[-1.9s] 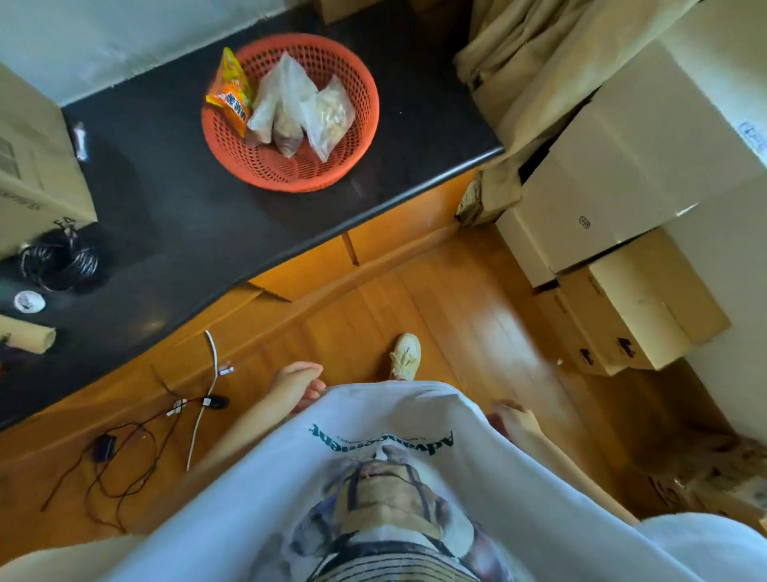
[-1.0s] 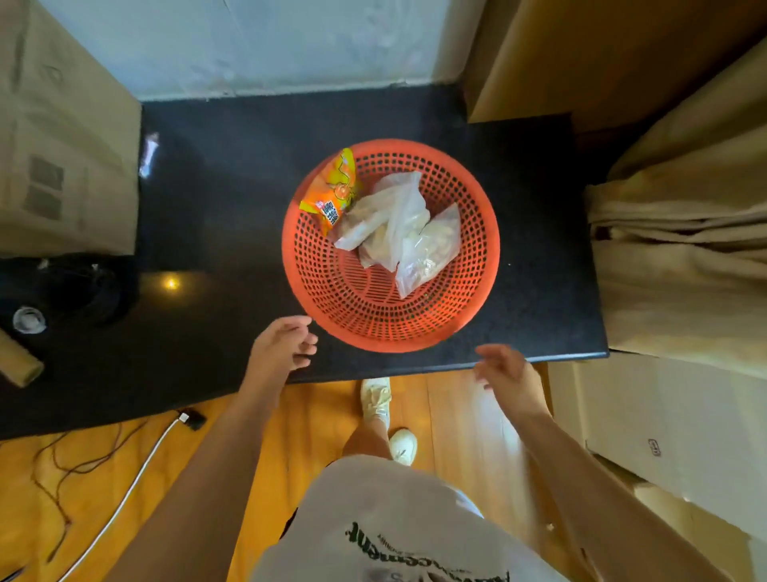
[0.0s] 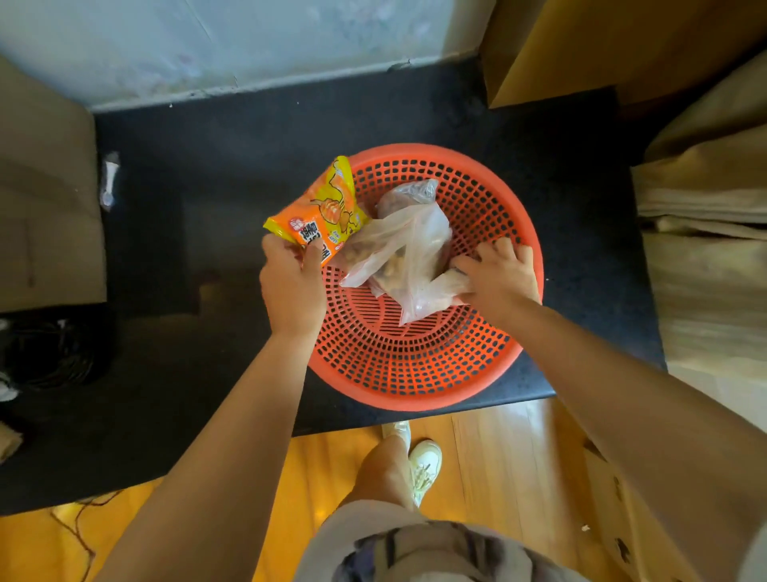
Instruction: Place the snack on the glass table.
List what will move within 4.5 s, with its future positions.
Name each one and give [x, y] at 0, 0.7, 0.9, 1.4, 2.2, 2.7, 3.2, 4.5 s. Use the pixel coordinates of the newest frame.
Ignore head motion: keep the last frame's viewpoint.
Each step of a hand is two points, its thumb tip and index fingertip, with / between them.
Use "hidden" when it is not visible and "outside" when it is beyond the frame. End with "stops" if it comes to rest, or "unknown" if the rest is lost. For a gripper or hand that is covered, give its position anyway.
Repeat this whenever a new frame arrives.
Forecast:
orange snack packet: [321, 214] outside outside outside outside outside outside outside
clear zip bag of nuts: [446, 288] outside outside outside outside outside outside outside
left hand: [313, 236]/[295, 234] [549, 525]/[586, 553] outside outside outside outside outside outside
right hand: [453, 290]/[454, 263] outside outside outside outside outside outside outside

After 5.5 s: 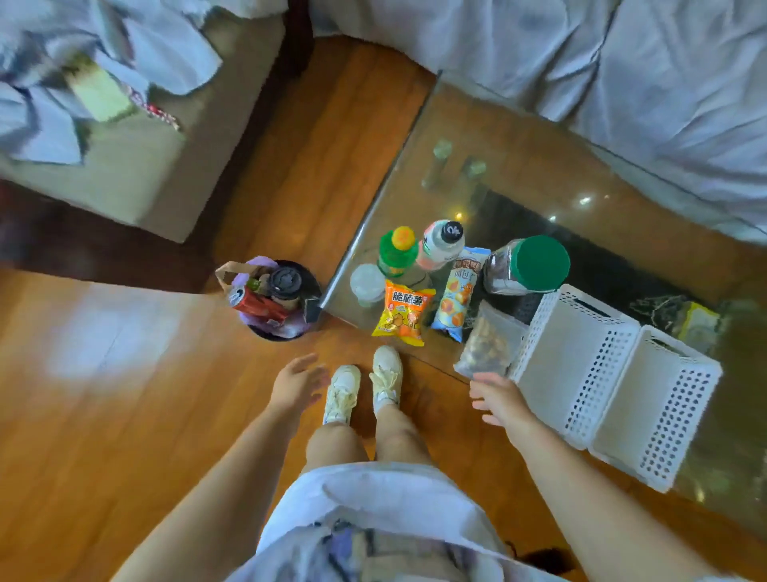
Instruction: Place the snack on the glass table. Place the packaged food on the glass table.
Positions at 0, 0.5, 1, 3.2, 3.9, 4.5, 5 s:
left hand: [324, 369]/[319, 356] outside/[151, 563] outside outside outside outside outside
right hand: [470, 386]/[469, 378] [256, 413]/[259, 413] [53, 491]/[64, 486] outside outside outside outside

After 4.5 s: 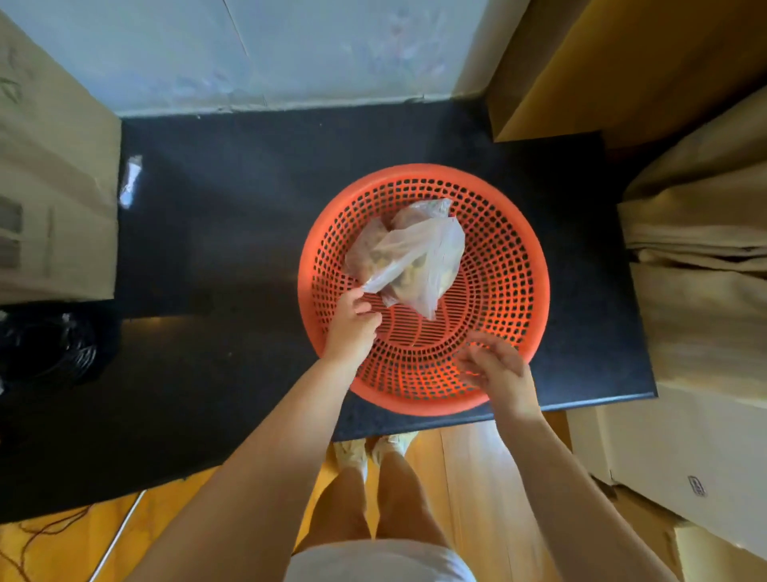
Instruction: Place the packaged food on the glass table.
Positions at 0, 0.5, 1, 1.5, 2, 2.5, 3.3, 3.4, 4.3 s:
clear zip bag of nuts: [376, 253] [390, 258] [396, 255] [388, 285] [445, 479] outside hidden hidden hidden
clear zip bag of nuts: [428, 266] [431, 268] [440, 269] [541, 335] outside outside hidden hidden hidden
left hand: [376, 317]/[368, 292] [390, 294]/[366, 232] [378, 263]/[368, 238] [382, 307]/[380, 277] [411, 467]/[442, 460] outside outside outside unknown
right hand: [473, 351]/[466, 338] [438, 300]/[453, 239] [438, 303]/[455, 267] [501, 350]/[521, 314] outside outside unknown

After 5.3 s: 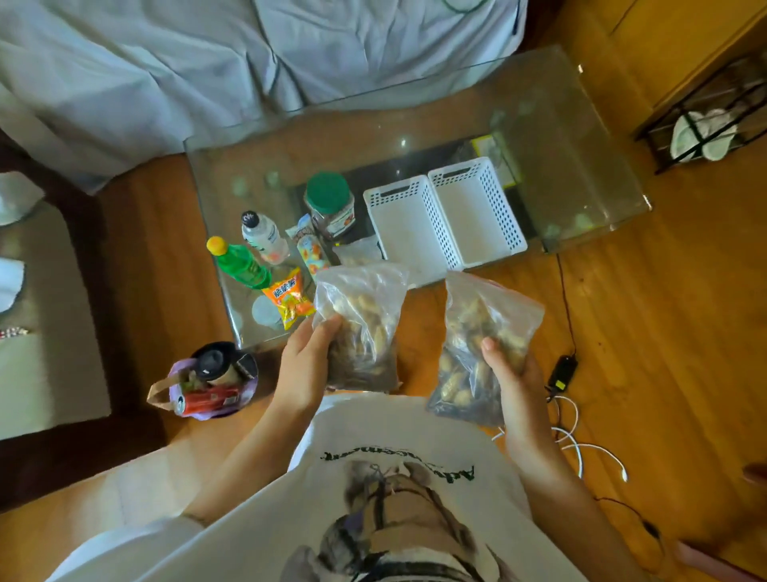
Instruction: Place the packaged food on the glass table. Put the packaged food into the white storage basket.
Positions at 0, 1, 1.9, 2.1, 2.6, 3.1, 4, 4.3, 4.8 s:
clear zip bag of nuts: [362, 326] [371, 134] [364, 172] [360, 167] [358, 168] [358, 168] hidden hidden hidden
clear zip bag of nuts: [483, 348] [416, 125] [406, 162] [407, 160] [404, 156] [404, 156] hidden hidden hidden
left hand: [333, 316]/[347, 332] [377, 131]/[363, 141] [368, 170]/[356, 179] [367, 163]/[343, 171] [356, 193]/[353, 190] [319, 478]/[315, 471] outside outside outside
right hand: [482, 341]/[483, 330] [409, 119]/[413, 124] [405, 158]/[408, 161] [410, 157]/[414, 155] [394, 172]/[388, 168] [340, 325]/[332, 327] outside outside outside

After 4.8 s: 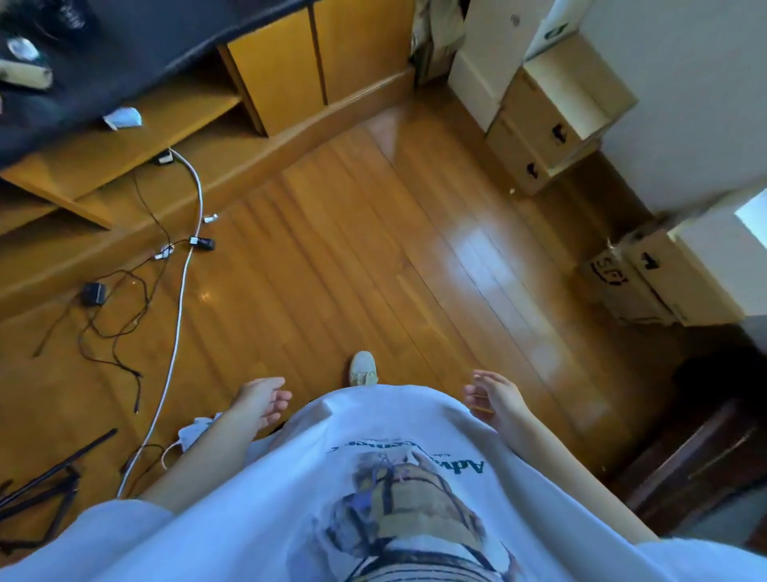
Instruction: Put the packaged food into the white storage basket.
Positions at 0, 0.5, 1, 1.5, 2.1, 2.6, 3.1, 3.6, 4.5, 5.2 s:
clear zip bag of nuts: hidden hidden outside outside outside outside outside outside outside [385, 310]
clear zip bag of nuts: hidden hidden outside outside outside outside outside outside outside [272, 415]
left hand: [284, 381]/[287, 387] [340, 213]/[346, 218] [271, 140]/[276, 151] [235, 42]/[241, 44] outside unknown
right hand: [476, 380]/[469, 375] [486, 279]/[482, 284] [434, 81]/[427, 84] outside/[388, 6] outside outside outside outside outside [278, 430]/[277, 441]

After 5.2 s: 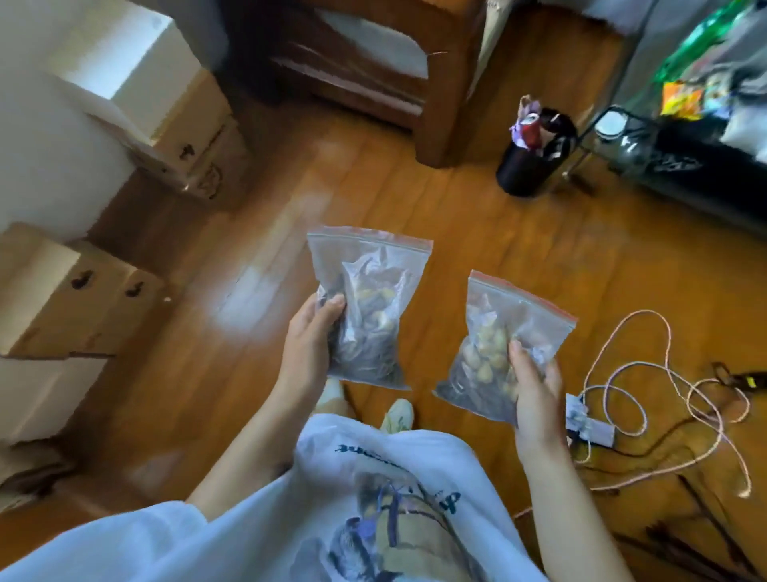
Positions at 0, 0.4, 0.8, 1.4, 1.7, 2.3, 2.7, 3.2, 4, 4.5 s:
clear zip bag of nuts: [366, 306] [513, 189] [664, 76] outside outside outside outside outside outside outside
clear zip bag of nuts: [503, 349] [628, 291] [730, 180] outside outside outside outside outside outside outside
left hand: [345, 299]/[353, 308] [490, 185]/[504, 196] [636, 65]/[632, 81] outside outside outside outside outside outside outside
right hand: [510, 339]/[518, 332] [640, 289]/[650, 277] [749, 179]/[750, 176] outside outside outside outside outside outside outside

